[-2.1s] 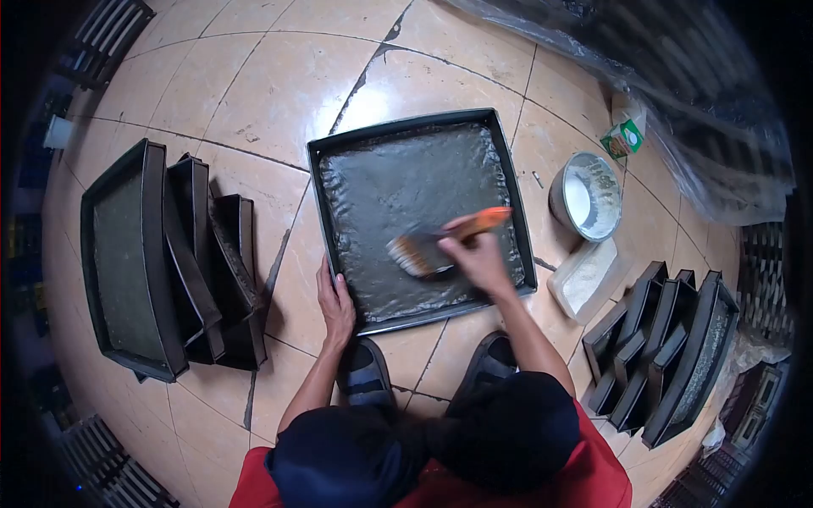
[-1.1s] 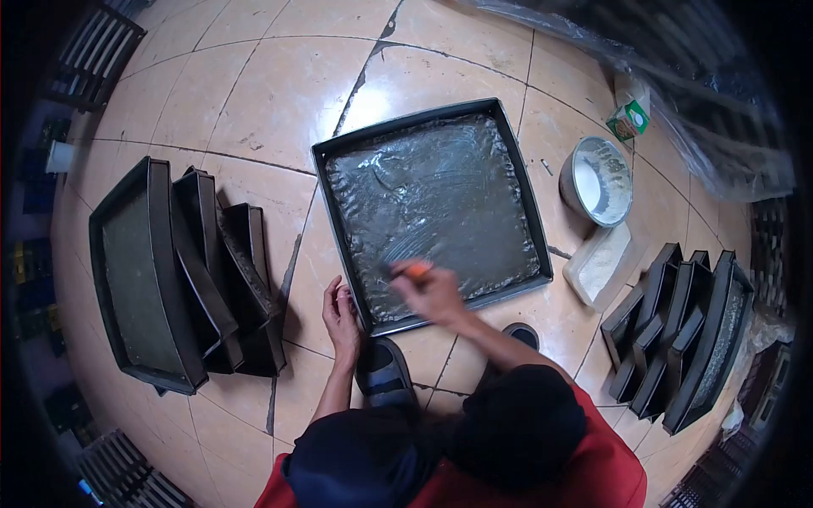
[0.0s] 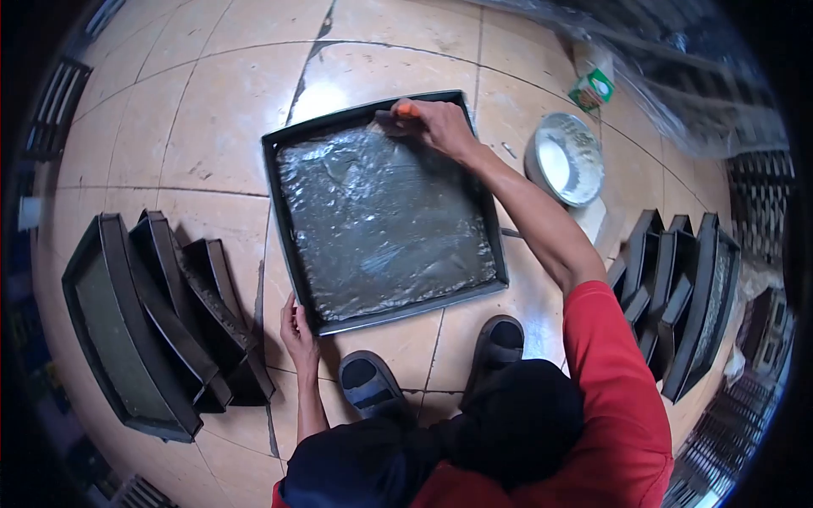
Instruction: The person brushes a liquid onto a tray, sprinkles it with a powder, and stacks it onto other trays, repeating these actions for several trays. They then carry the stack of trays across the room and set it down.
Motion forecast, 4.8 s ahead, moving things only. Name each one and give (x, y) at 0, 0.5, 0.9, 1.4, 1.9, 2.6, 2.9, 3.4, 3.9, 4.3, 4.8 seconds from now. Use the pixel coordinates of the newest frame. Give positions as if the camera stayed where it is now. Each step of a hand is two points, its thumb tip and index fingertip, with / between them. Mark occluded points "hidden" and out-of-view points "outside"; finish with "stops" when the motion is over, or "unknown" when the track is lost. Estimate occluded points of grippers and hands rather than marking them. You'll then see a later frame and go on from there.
orange-handled brush: (396, 119) (442, 105) (423, 311) (325, 228) (420, 306) (299, 336) (294, 342) (296, 372) (284, 370) (292, 365) (292, 362)
left hand: (299, 307)/(292, 291) (300, 307)/(292, 291) (312, 314)/(304, 299) (314, 316)/(306, 300) (421, 312)/(424, 306) (304, 350)/(298, 340) (294, 356)/(289, 353) (291, 384)/(284, 379) (279, 383)/(272, 376) (290, 377)/(282, 370) (287, 371)/(281, 365)
right hand: (407, 165)/(390, 160) (447, 111)/(449, 95) (429, 321)/(415, 315) (333, 237)/(320, 240) (472, 303)/(470, 286) (583, 256)/(585, 247) (582, 243)/(578, 236) (338, 168)/(328, 164) (388, 239)/(379, 230) (465, 219)/(457, 209) (438, 175)/(428, 165)

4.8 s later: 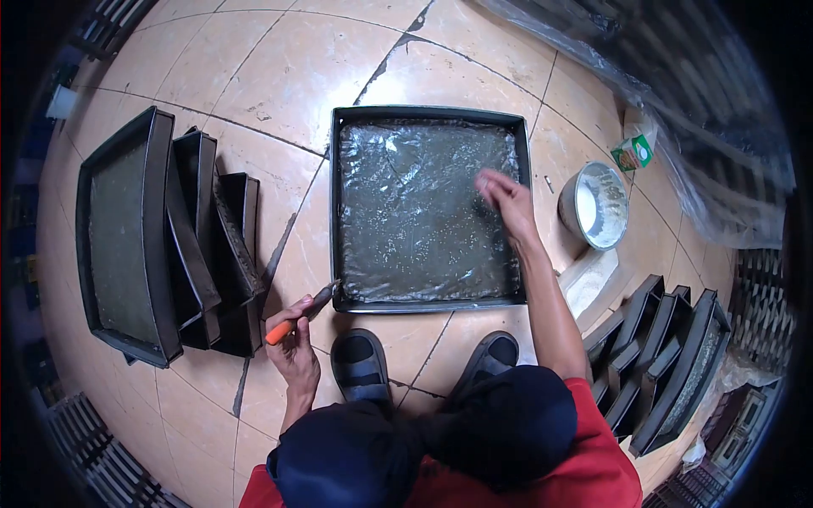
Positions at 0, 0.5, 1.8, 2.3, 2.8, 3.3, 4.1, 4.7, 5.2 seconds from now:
orange-handled brush: (302, 315) (296, 317) (631, 226) (587, 228) stops
square black tray of dough: (429, 208) (429, 208) (438, 208) (440, 233) (726, 282) (725, 402) (715, 407) stops
square black tray of dough: (124, 239) (124, 239) (124, 239) (124, 239) (124, 239) (124, 239) (124, 239) (98, 269) (110, 266)
square black tray of dough: (191, 254) (191, 254) (191, 254) (191, 254) (191, 254) (191, 254) (191, 254) (199, 284) (229, 293)
square black tray of dough: (199, 229) (199, 229) (199, 229) (199, 229) (199, 229) (199, 229) (199, 229) (223, 242) (256, 239)
square black tray of dough: (232, 251) (232, 251) (232, 251) (232, 251) (232, 251) (232, 251) (232, 251) (230, 296) (252, 295)
square black tray of dough: (243, 267) (243, 267) (243, 267) (243, 267) (243, 267) (243, 267) (243, 267) (245, 237) (276, 230)
left hand: (302, 319)/(297, 311) (296, 320)/(291, 314) (349, 273)/(330, 243) (313, 330)/(296, 267) (367, 292)/(343, 109) (388, 216)/(387, 168) (265, 363)/(269, 360) (177, 332)/(183, 323) (189, 318)/(196, 310)
right hand: (490, 184)/(482, 173) (435, 162)/(427, 150) (630, 224)/(633, 220) (547, 290)/(568, 259) (682, 399)/(717, 363) (695, 418)/(682, 441) (446, 308)/(433, 296) (251, 202)/(228, 194) (296, 210)/(283, 205)

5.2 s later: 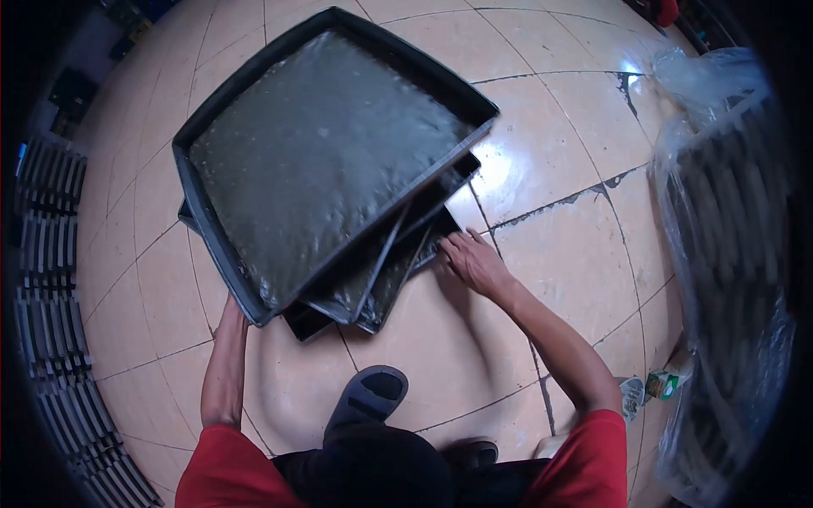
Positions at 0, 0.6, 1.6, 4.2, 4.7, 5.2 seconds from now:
orange-handled brush: (603, 418) (603, 418) (603, 418) (603, 418) (603, 418) (623, 418)
square black tray of dough: (324, 159) (564, 271) (567, 309) (552, 301) stops
square black tray of dough: (340, 267) (476, 288) (481, 311) (499, 300) stops
left hand: (260, 236)/(269, 233) (409, 212)/(409, 207) (394, 296)/(395, 273) unknown
right hand: (451, 258)/(444, 244) (519, 380)/(523, 373) (544, 425)/(557, 415) unknown

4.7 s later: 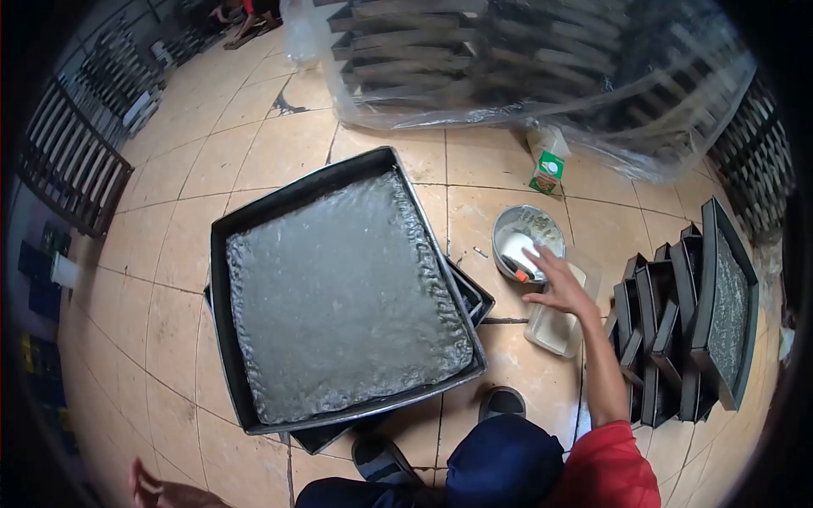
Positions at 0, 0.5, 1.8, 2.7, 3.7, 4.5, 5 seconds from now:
orange-handled brush: (516, 269) (536, 244) (363, 178) (377, 274) (310, 353) (328, 381) (377, 238)
left hand: outside/(140, 498) (204, 410)/(193, 395) (227, 369)/(223, 348) (225, 371)/(223, 350) (227, 369)/(225, 352) (228, 372)/(216, 352) (229, 375)/(217, 354)
right hand: (531, 289)/(526, 251) (537, 246)/(542, 243) (339, 180)/(346, 164) (364, 285)/(363, 270) (321, 363)/(302, 357) (330, 399)/(307, 381) (371, 257)/(360, 243)

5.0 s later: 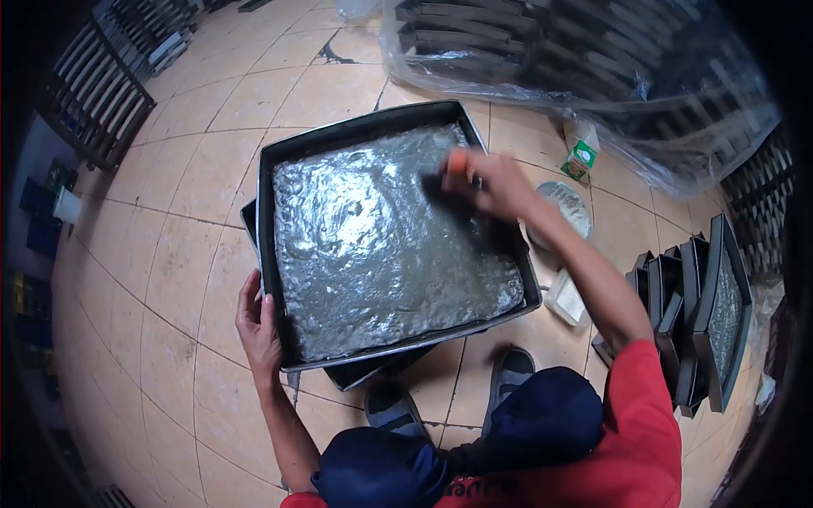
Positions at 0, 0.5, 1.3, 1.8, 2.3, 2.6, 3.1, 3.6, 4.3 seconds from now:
orange-handled brush: (457, 171) (488, 269) (199, 338) (206, 403) (221, 423) (222, 411) (227, 400) stops
left hand: (268, 296)/(257, 273) (484, 291)/(491, 245) (179, 361)/(165, 351) (195, 416)/(181, 413) (212, 433)/(202, 432) (213, 422)/(203, 420) (215, 410)/(204, 407) stops
right hand: (456, 184)/(449, 169) (499, 302)/(495, 272) (579, 297)/(579, 292) (423, 184)/(416, 182) (315, 178)/(307, 180) (331, 217)/(321, 214) (468, 213)/(454, 207) (441, 160)/(431, 154) (379, 153)/(368, 145)

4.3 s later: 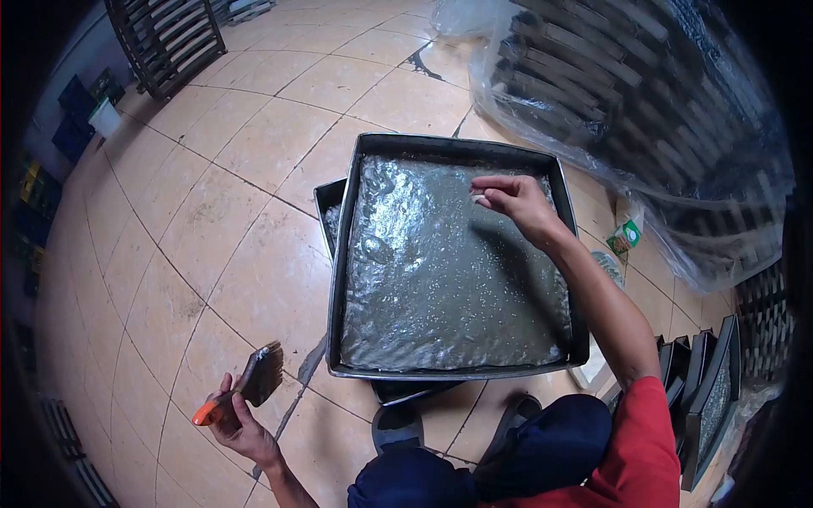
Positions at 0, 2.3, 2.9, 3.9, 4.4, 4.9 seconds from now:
orange-handled brush: (244, 386) (383, 265) (488, 238) (611, 285) (589, 245) (462, 149)
square black tray of dough: (455, 260) (739, 358) (721, 402) stops
left hand: (233, 395)/(216, 389) (330, 274)/(254, 240) (488, 230)/(470, 191) (339, 341)/(315, 311) (360, 327)/(345, 302) (359, 327)/(346, 306)

